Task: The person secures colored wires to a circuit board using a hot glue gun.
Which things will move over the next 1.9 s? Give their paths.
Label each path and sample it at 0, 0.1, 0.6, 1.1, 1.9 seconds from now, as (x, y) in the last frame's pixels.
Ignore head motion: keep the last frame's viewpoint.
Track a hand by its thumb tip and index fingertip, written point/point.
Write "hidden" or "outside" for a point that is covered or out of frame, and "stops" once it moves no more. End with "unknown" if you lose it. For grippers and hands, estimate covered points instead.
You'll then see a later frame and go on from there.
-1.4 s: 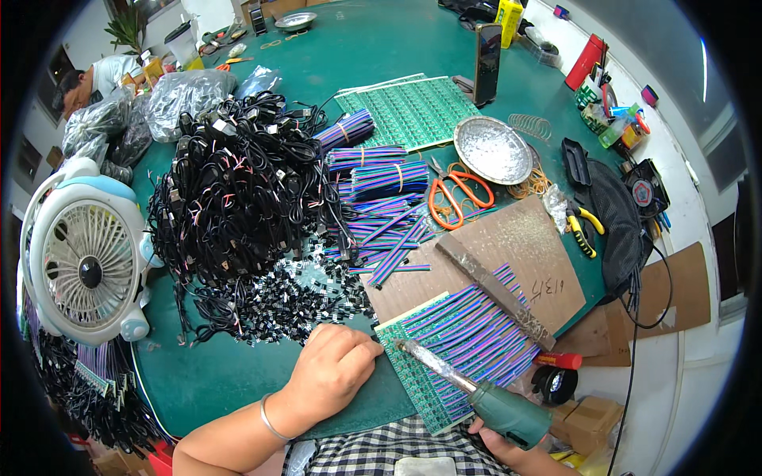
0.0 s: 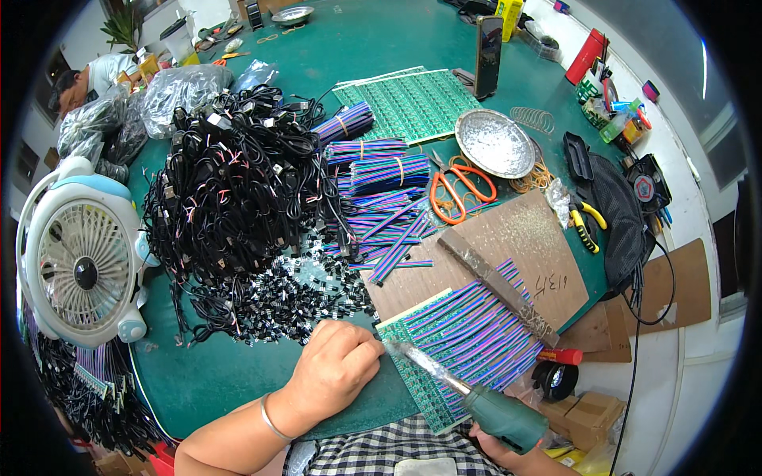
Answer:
green-handled soldering iron: (483, 405) (490, 402) (504, 389) (499, 393) (499, 400)
right hand: (476, 432)/(481, 407) (477, 432)/(481, 408) (491, 423)/(494, 390) (485, 424)/(488, 392) (488, 427)/(487, 404)

